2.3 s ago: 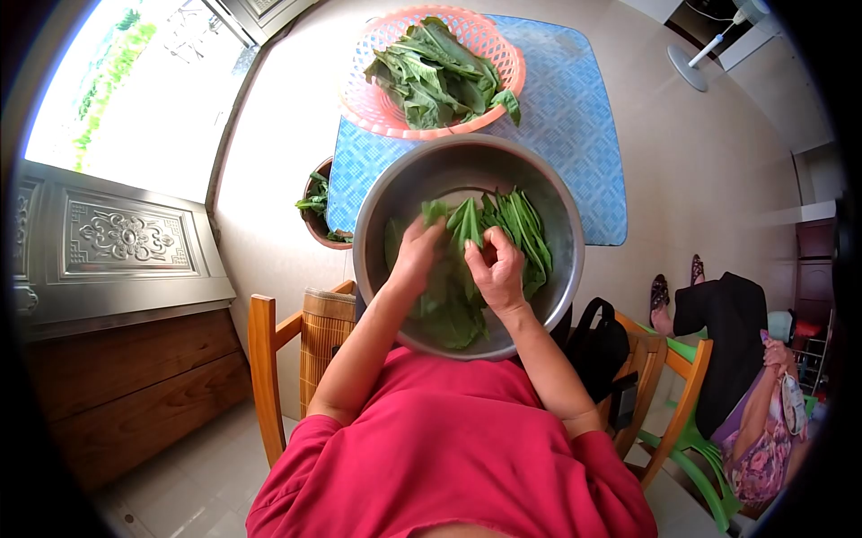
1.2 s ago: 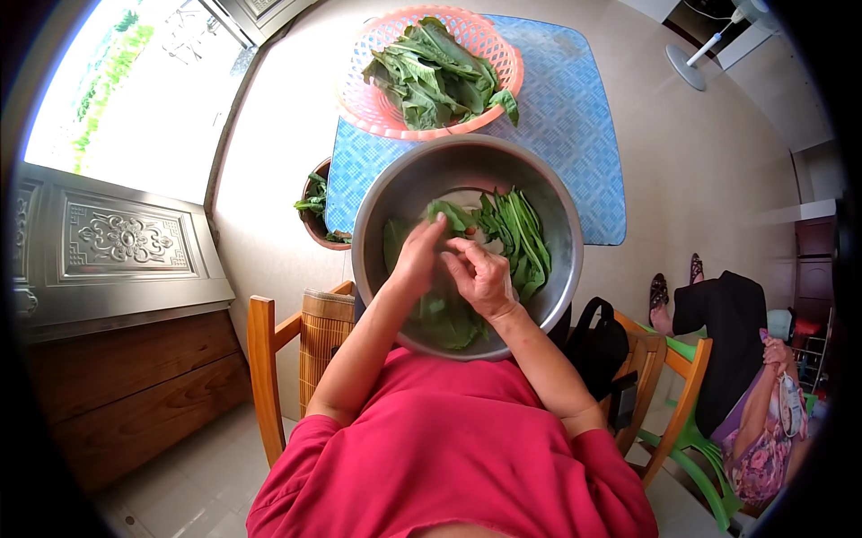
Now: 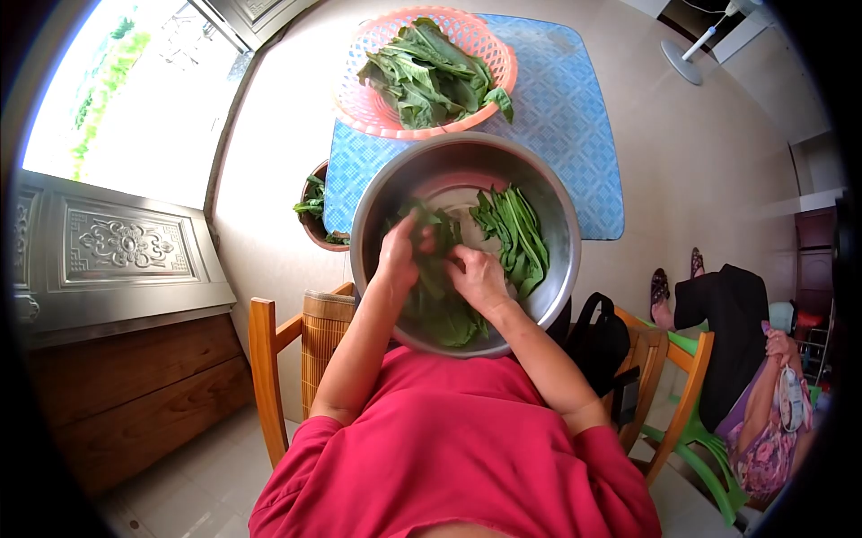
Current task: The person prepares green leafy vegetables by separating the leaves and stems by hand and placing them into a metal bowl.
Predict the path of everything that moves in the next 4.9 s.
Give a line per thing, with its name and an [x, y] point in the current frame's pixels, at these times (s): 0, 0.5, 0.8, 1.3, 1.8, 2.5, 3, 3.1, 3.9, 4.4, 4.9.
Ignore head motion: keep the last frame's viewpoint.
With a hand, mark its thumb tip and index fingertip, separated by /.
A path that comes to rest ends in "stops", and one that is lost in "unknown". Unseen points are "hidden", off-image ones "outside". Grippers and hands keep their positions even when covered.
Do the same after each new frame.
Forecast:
left hand: [413, 212]/[423, 218] [418, 211]/[427, 218] [440, 215]/[441, 219] [448, 225]/[442, 225] [445, 224]/[439, 224] [446, 220]/[440, 229] [443, 216]/[445, 218] [444, 217]/[447, 214] [447, 225]/[447, 216] [445, 221]/[450, 216] [450, 220]/[457, 220]
right hand: [447, 261]/[454, 259] [460, 248]/[464, 251] [459, 249]/[463, 252] [462, 245]/[464, 247] [456, 242]/[457, 245] [470, 232]/[472, 232] [463, 241]/[470, 239] [462, 242]/[468, 240] [463, 243]/[468, 239] [460, 246]/[463, 239] [458, 246]/[461, 238]

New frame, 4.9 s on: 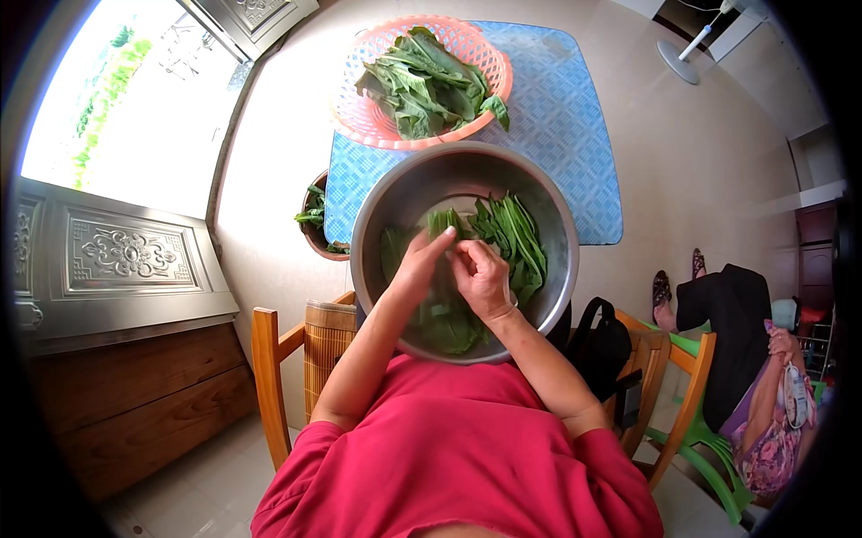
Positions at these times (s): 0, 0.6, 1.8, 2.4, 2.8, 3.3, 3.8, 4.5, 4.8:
right hand: [456, 254]/[459, 247] [445, 261]/[449, 258] [459, 248]/[463, 249] [464, 244]/[463, 248] [464, 239]/[464, 241] [465, 238]/[463, 246] [466, 241]/[469, 244] [469, 246]/[472, 242] [468, 248]/[470, 242]

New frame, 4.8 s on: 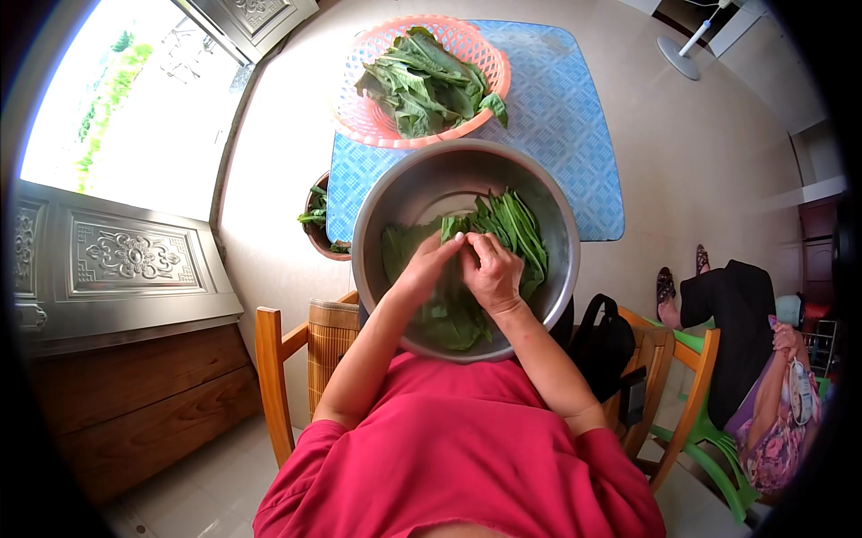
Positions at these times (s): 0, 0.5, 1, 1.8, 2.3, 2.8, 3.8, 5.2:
bunch of green leaves: [451, 253] [450, 252] [447, 252] [450, 253] [448, 253] [448, 254] [418, 260] [434, 256]
left hand: [457, 235]/[467, 231] [452, 233]/[464, 234] [446, 229]/[457, 235] [448, 231]/[457, 233] [445, 224]/[458, 231] [451, 231]/[456, 234] [396, 215]/[408, 219] [422, 222]/[428, 228]
right hand: [469, 245]/[470, 239] [461, 247]/[466, 241] [463, 244]/[466, 241] [463, 243]/[467, 233] [463, 244]/[467, 232] [463, 245]/[465, 235] [448, 262]/[459, 261] [460, 244]/[461, 239]

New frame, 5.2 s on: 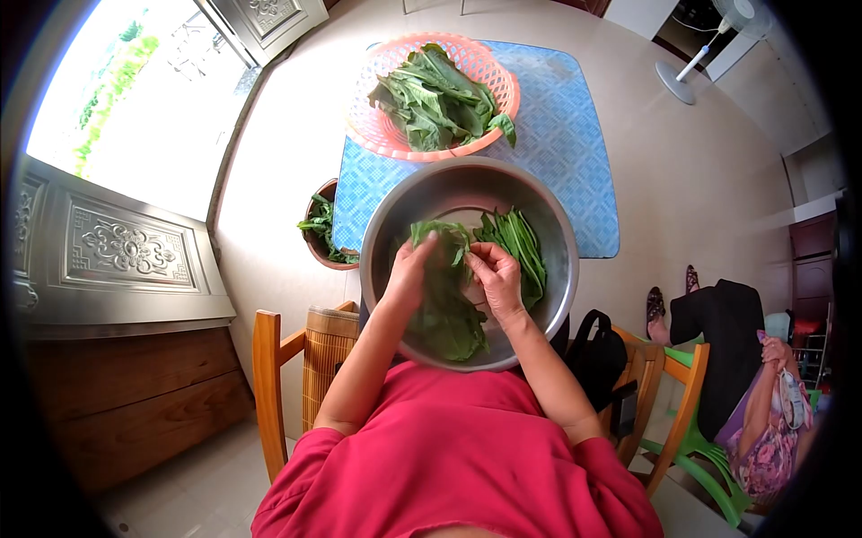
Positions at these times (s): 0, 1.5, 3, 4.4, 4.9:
bunch of green leaves: [442, 266] [439, 269] [442, 269] [436, 274] [421, 282]
left hand: [433, 233]/[437, 239] [445, 244]/[450, 246] [443, 247]/[449, 248] [434, 236]/[440, 242] [416, 247]/[418, 255]
right hand: [467, 256]/[469, 252] [464, 274]/[453, 270] [466, 275]/[456, 270] [477, 253]/[474, 242] [473, 232]/[468, 228]

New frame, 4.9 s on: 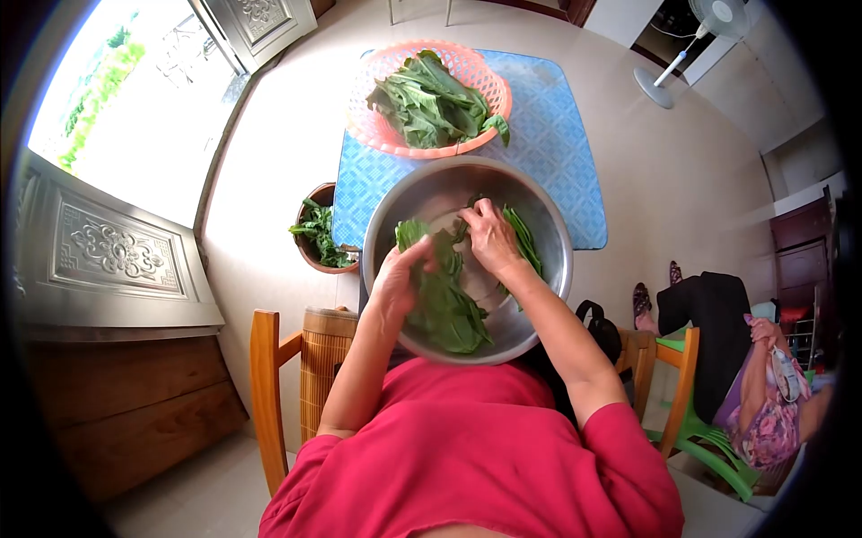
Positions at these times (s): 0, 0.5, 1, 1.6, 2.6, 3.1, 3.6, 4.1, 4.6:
bunch of green leaves: [428, 269] [428, 268] [442, 267] [447, 266] [449, 265] [453, 265] [455, 267] [438, 263] [438, 263]
narrow green leaf strip: [462, 223] [461, 232] [461, 256] [458, 263] hidden hidden hidden hidden hidden
left hand: [424, 235]/[425, 243] [420, 237]/[425, 240] [446, 234]/[443, 243] [454, 237]/[449, 243] [460, 248]/[455, 240] [447, 234]/[455, 240] [458, 239]/[464, 245] [430, 229]/[431, 236] [434, 233]/[436, 237]
right hand: [473, 224]/[467, 220] [467, 223]/[467, 222] [466, 241]/[465, 236] [465, 246]/[467, 239] [471, 246]/[465, 243] [472, 246]/[467, 246] [463, 240]/[463, 239] [469, 256]/[476, 251] [469, 242]/[470, 243]

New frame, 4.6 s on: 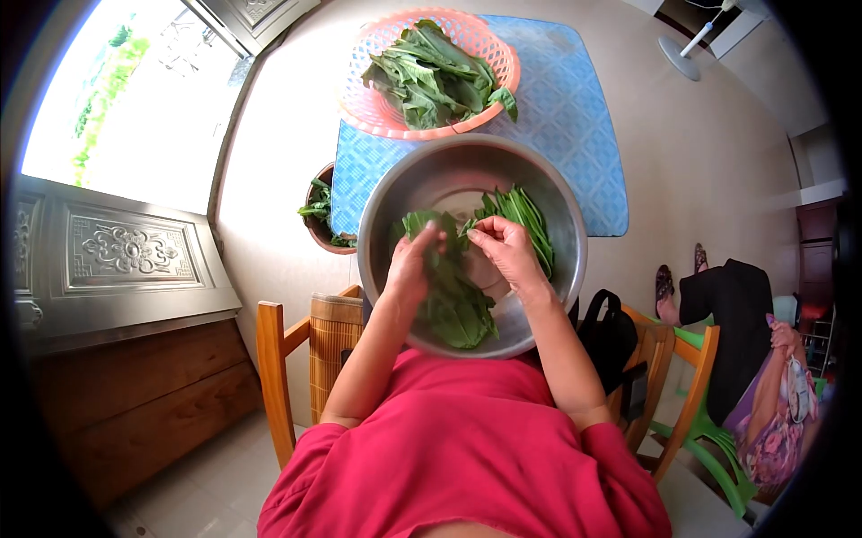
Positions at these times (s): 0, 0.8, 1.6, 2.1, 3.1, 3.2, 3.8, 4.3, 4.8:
large metal bowl: [473, 245] [473, 245] [473, 245] [473, 245] [471, 247] [472, 246] [475, 258] [478, 265] [467, 303]
bunch of green leaves: [436, 256] [446, 259] [450, 257] [455, 259] [468, 294] [474, 306] [468, 390] [452, 434] [434, 440]
left hand: [431, 224]/[434, 227] [457, 237]/[453, 245] [430, 223]/[452, 230] [460, 236]/[469, 241] [475, 259]/[475, 275] [479, 267]/[478, 285] [452, 336]/[472, 346] [445, 397]/[452, 410] [420, 409]/[428, 414]
right hand: [470, 233]/[472, 234] [470, 231]/[468, 232] [457, 237]/[456, 232] [473, 243]/[474, 230] [533, 317]/[552, 301] [535, 320]/[551, 301] [544, 328]/[550, 303] [541, 339]/[545, 313] [522, 385]/[534, 355]

